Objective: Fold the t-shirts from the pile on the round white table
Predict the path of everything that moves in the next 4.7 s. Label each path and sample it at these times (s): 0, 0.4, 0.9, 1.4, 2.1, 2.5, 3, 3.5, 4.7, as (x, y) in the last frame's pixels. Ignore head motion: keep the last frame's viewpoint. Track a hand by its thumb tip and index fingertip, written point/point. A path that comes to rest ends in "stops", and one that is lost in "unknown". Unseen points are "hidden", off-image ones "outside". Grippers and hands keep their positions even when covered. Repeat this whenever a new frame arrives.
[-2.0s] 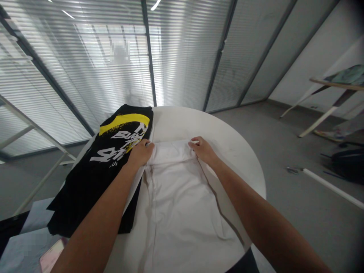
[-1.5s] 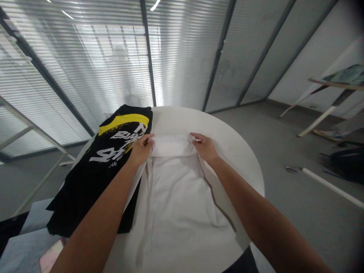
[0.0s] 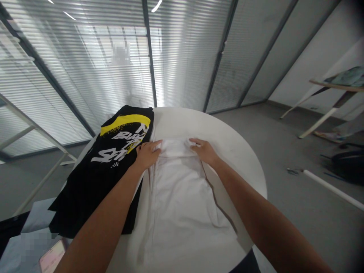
white t-shirt: (183, 200) (183, 199) (184, 199) (183, 198) (176, 173) stops
left hand: (159, 149)/(162, 141) (156, 140)/(155, 134) (162, 146)/(160, 140) (159, 145)/(157, 140) (151, 146)/(152, 144) (153, 145)/(156, 142) (152, 145)/(156, 142) (163, 148)/(166, 140) (153, 149)/(153, 145)
right hand: (192, 147)/(189, 140) (195, 145)/(192, 135) (196, 146)/(189, 136) (193, 143)/(195, 144) (198, 144)/(195, 139) (197, 144)/(193, 140) (193, 145)/(190, 140) (186, 147)/(182, 139) (192, 145)/(191, 145)

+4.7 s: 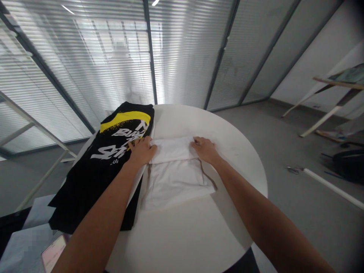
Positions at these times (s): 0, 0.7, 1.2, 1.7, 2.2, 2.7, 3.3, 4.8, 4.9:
white t-shirt: (176, 171) (174, 164) (173, 159) (176, 156) (176, 156) (175, 156) (175, 155) (178, 163) (177, 154)
left hand: (153, 146)/(153, 142) (150, 141)/(146, 134) (160, 147)/(156, 135) (159, 145)/(158, 134) (167, 154)/(171, 148) (166, 153)/(170, 147) (160, 152)/(162, 149) (156, 142)/(148, 129) (155, 139)/(145, 124)
right hand: (193, 143)/(191, 142) (196, 142)/(194, 134) (192, 142)/(188, 139) (195, 145)/(191, 137) (197, 163)/(203, 167) (206, 166)/(209, 173) (198, 154)/(198, 159) (195, 141)/(196, 130) (198, 139)/(201, 126)

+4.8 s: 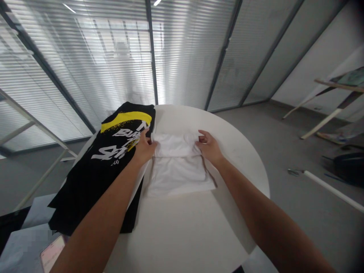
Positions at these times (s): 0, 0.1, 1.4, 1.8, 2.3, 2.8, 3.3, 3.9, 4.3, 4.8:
white t-shirt: (179, 164) (178, 155) (178, 155) (178, 155) (178, 155) (179, 156) (179, 156) (178, 155) (175, 156) (179, 156)
left hand: (157, 143)/(149, 129) (157, 140)/(147, 124) (153, 142)/(158, 141) (152, 141)/(157, 139) (158, 143)/(160, 136) (163, 148)/(164, 143) (170, 152)/(172, 144) (170, 150)/(171, 145) (166, 147)/(169, 143) (157, 142)/(158, 139)
right hand: (197, 142)/(198, 131) (200, 141)/(202, 127) (202, 145)/(197, 141) (204, 145)/(199, 141) (204, 142)/(201, 140) (206, 147)/(200, 144) (200, 149)/(197, 144) (190, 147)/(186, 137) (180, 156)/(175, 147) (176, 158)/(169, 152)

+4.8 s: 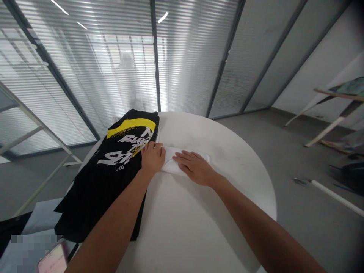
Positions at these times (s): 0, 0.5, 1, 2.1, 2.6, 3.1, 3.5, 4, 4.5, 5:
white t-shirt: (183, 162) (229, 151) (243, 152) (240, 151) stops
left hand: (162, 148)/(162, 145) (160, 153)/(161, 149) (161, 154)/(161, 151) (161, 153)/(161, 152) (160, 153)/(161, 153) (161, 155)/(163, 154) (157, 153)/(162, 152) (106, 158)/(101, 160) (102, 166)/(101, 166) (103, 167)/(100, 172)
right hand: (181, 165)/(173, 158) (218, 148)/(219, 144) (231, 151)/(229, 142) (202, 153)/(199, 148) stops

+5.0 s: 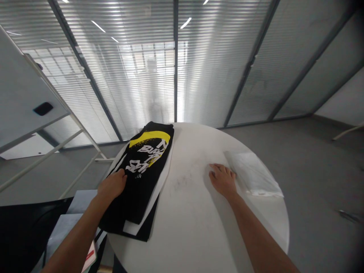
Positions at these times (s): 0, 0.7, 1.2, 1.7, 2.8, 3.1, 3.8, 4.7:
black t-shirt with yellow and white print: (138, 174) (149, 174) (174, 171) (177, 176) (158, 184) (162, 199) (173, 195) (177, 195)
left hand: (126, 175)/(124, 179) (156, 174)/(156, 175) (195, 171)/(196, 174) (183, 184)/(180, 171) (113, 199)/(116, 191) (125, 194)/(124, 188) (148, 166)/(147, 168) (178, 161)/(186, 154)
right hand: (213, 172)/(211, 165) (213, 172)/(211, 165) (209, 170)/(205, 168) (196, 173)/(192, 178) (223, 170)/(222, 174) (204, 176)/(204, 181) (218, 174)/(215, 174) (197, 173)/(194, 169)

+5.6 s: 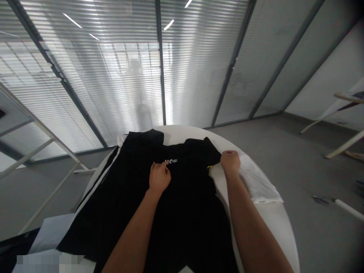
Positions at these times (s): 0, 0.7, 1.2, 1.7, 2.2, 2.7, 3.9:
black t-shirt with yellow and white print: (177, 200) (172, 201) (173, 203) (171, 201) (170, 200) (168, 200) (167, 203)
left hand: (165, 168)/(169, 162) (131, 163)/(125, 159) (163, 167)/(164, 165) (163, 169)/(164, 166) (159, 166)/(161, 163) (136, 161)/(134, 156) (128, 161)/(127, 163)
right hand: (211, 145)/(213, 142) (187, 162)/(184, 164) (196, 164)/(200, 166) (175, 149)/(176, 146) (181, 150)/(177, 144) (182, 155)/(185, 149) (178, 169)/(178, 161)

